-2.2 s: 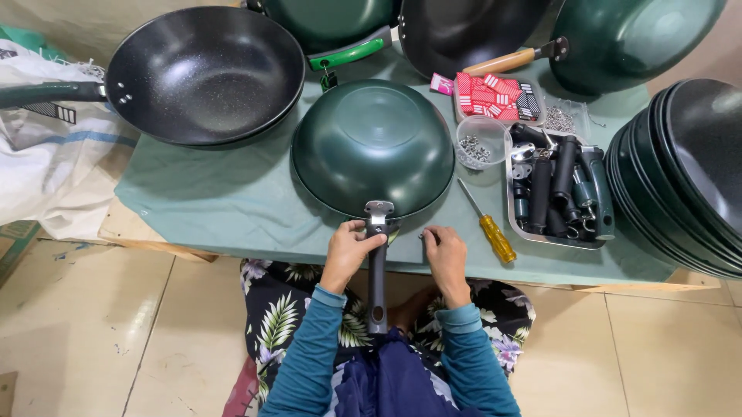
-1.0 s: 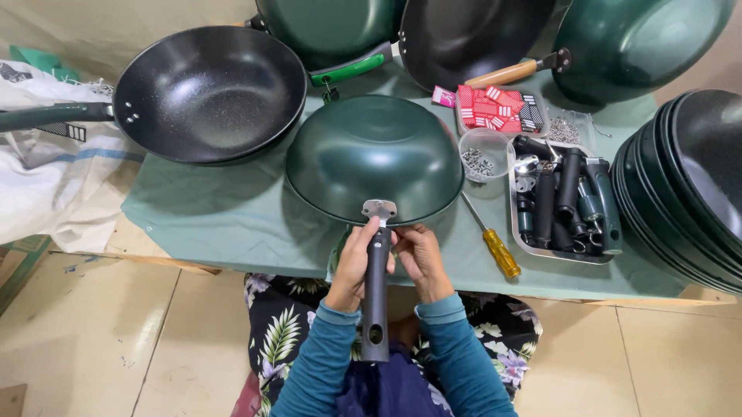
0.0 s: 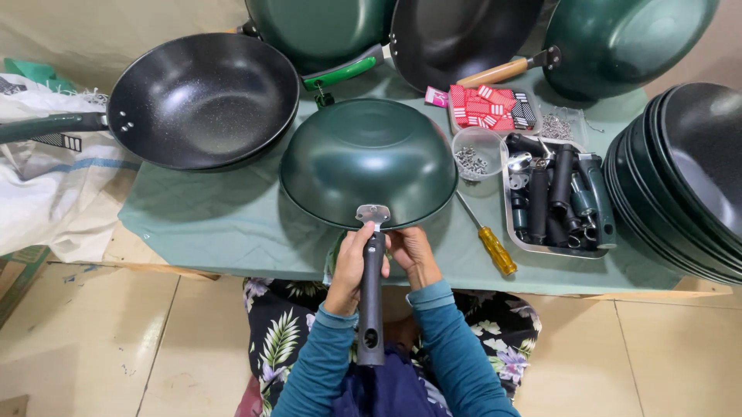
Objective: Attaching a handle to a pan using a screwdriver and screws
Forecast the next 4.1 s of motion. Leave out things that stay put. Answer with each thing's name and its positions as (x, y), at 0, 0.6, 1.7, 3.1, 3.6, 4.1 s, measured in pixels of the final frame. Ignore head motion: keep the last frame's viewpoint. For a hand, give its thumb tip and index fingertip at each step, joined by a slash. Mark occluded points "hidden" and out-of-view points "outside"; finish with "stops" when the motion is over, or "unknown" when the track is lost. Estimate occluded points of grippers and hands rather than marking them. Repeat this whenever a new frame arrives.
green pan with dark handle: (369, 163) (370, 165) (367, 165) (354, 159) stops
left hand: (372, 222)/(388, 244) (375, 226)/(378, 240) (374, 225)/(385, 239) (373, 214)/(378, 230) (372, 215)/(382, 226) (371, 215)/(383, 226)
right hand: (386, 225)/(387, 214) (398, 256)/(411, 207) (419, 247)/(422, 248) (378, 210)/(374, 207) stops

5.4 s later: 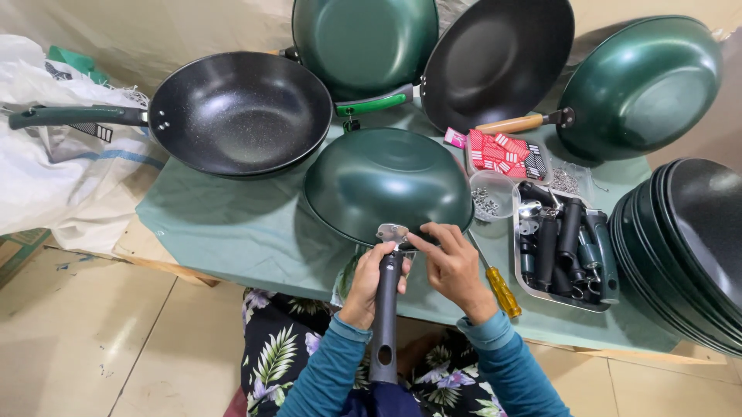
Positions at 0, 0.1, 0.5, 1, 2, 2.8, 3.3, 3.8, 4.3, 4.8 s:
left hand: (396, 239)/(400, 256) (394, 241)/(397, 257) (394, 240)/(398, 257) (396, 241)/(399, 258) (396, 240)/(399, 257) (396, 244)/(399, 259) (395, 254)/(397, 263) (397, 269)/(382, 260) (436, 230)/(443, 226) (481, 185)/(479, 189)
right hand: (439, 244)/(409, 238) (437, 244)/(417, 250) (436, 242)/(409, 238) (438, 245)/(412, 242) (408, 238)/(407, 238) (405, 240)/(409, 241) (404, 246)/(407, 247) (403, 251)/(406, 251) (459, 224)/(458, 220) (491, 199)/(486, 197)

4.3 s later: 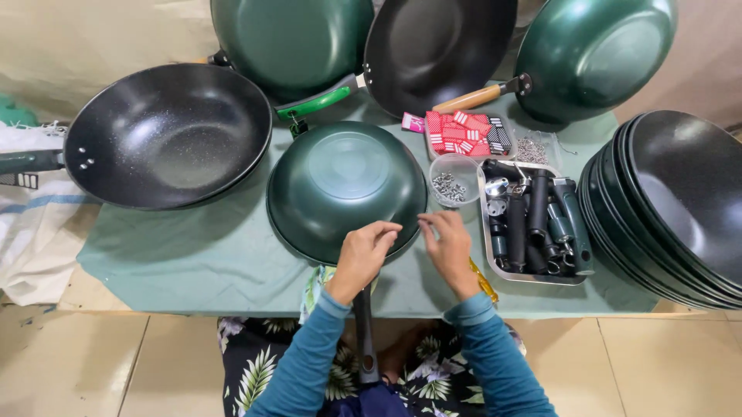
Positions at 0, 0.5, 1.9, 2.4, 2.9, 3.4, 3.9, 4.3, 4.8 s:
left hand: (394, 235)/(401, 229) (444, 173)/(442, 176) (439, 165)/(434, 162) (437, 164)/(431, 159) (438, 164)/(434, 161) (437, 175)/(434, 168) (376, 231)/(378, 225) (333, 266)/(341, 264) (328, 269)/(327, 265)
right hand: (421, 221)/(419, 217) (458, 184)/(452, 183) (448, 178)/(449, 182) (444, 180)/(444, 181) (444, 180)/(444, 180) (450, 170)/(450, 166) (384, 227)/(378, 223) (373, 259)/(371, 252) (373, 283)/(374, 274)

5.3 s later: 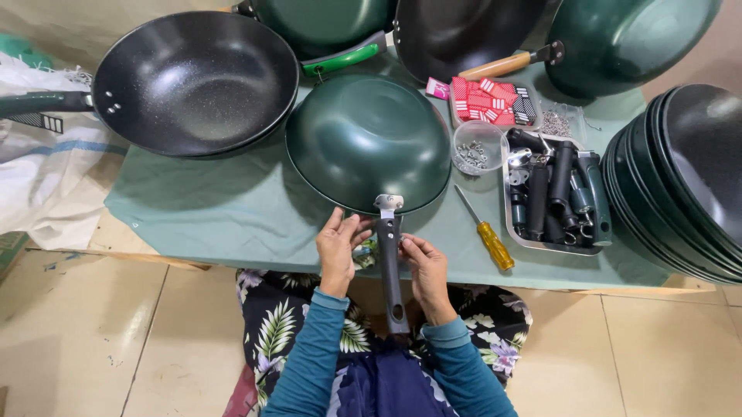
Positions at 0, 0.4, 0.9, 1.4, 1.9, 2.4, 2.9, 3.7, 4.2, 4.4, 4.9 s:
green pan with dark handle: (369, 145) (368, 153) (365, 156) (363, 153) (364, 155) (361, 156) (360, 158) (361, 150) stops
left hand: (357, 218)/(342, 205) (378, 220)/(358, 212) (375, 214)/(357, 210) (371, 212)/(355, 209) (370, 215)/(356, 213) (366, 215)/(351, 211) (368, 216)/(351, 212) (367, 204)/(353, 201) (371, 200)/(358, 199) (373, 202)/(362, 202) (376, 201)/(364, 201)
right hand: (404, 240)/(403, 234) (396, 231)/(397, 232) (375, 236)/(377, 233) (375, 237)/(375, 231) (373, 235)/(372, 225) (383, 234)/(382, 220) (394, 231)/(396, 233) (396, 212)/(389, 202) (380, 194)/(373, 194) (382, 198)/(378, 196) (384, 203)/(380, 198)

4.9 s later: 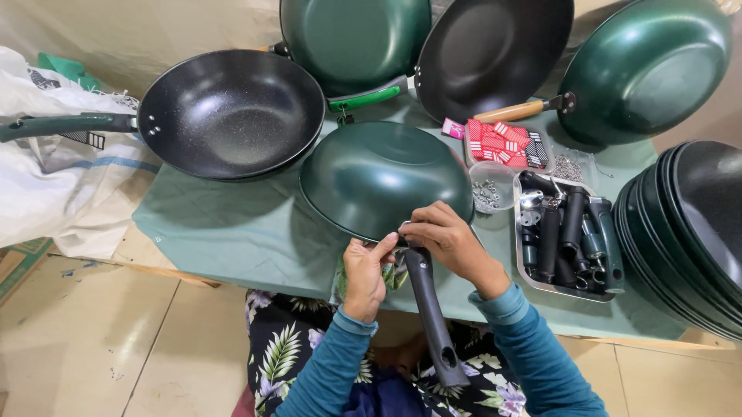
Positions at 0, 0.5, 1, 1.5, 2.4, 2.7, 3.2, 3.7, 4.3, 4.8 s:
right hand: (406, 234)/(402, 229) (400, 232)/(404, 233) (396, 234)/(403, 231) (404, 232)/(410, 235) (399, 235)/(408, 235) (404, 238)/(396, 226) (431, 230)/(410, 239) (433, 231)/(404, 235) (415, 230)/(402, 233) (395, 236)/(407, 236)

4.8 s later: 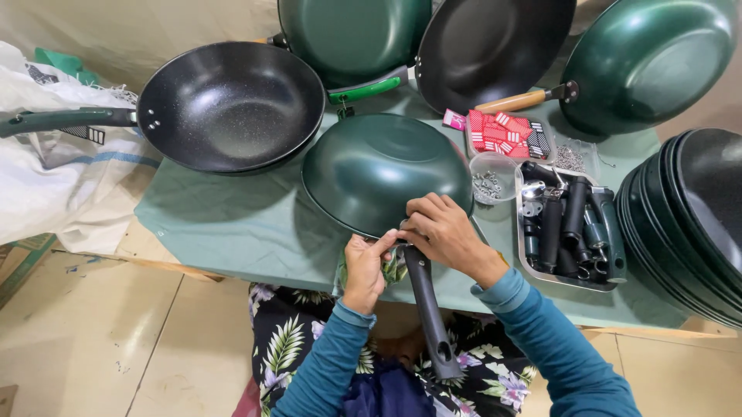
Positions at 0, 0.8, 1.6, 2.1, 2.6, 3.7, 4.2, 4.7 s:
green pan with dark handle: (387, 175) (386, 177) (387, 180) (387, 181) (377, 189) (404, 201) (400, 209) (400, 187)
leaf-patterned cloth: (392, 268) (392, 268) (392, 268) (392, 268) (392, 268) (392, 268) (392, 268) (380, 259)
left hand: (395, 230)/(384, 227) (394, 232)/(381, 228) (395, 236)/(382, 236) (392, 237)/(379, 236) (367, 254)/(354, 248) (341, 269)/(286, 229) (323, 260)/(307, 206) (303, 246)/(294, 204)
right hand: (398, 228)/(409, 228) (402, 230)/(403, 234) (399, 236)/(407, 235) (398, 238)/(402, 238) (435, 251)/(433, 249) (466, 245)/(464, 250) (435, 255)/(439, 253) (376, 256)/(374, 230)

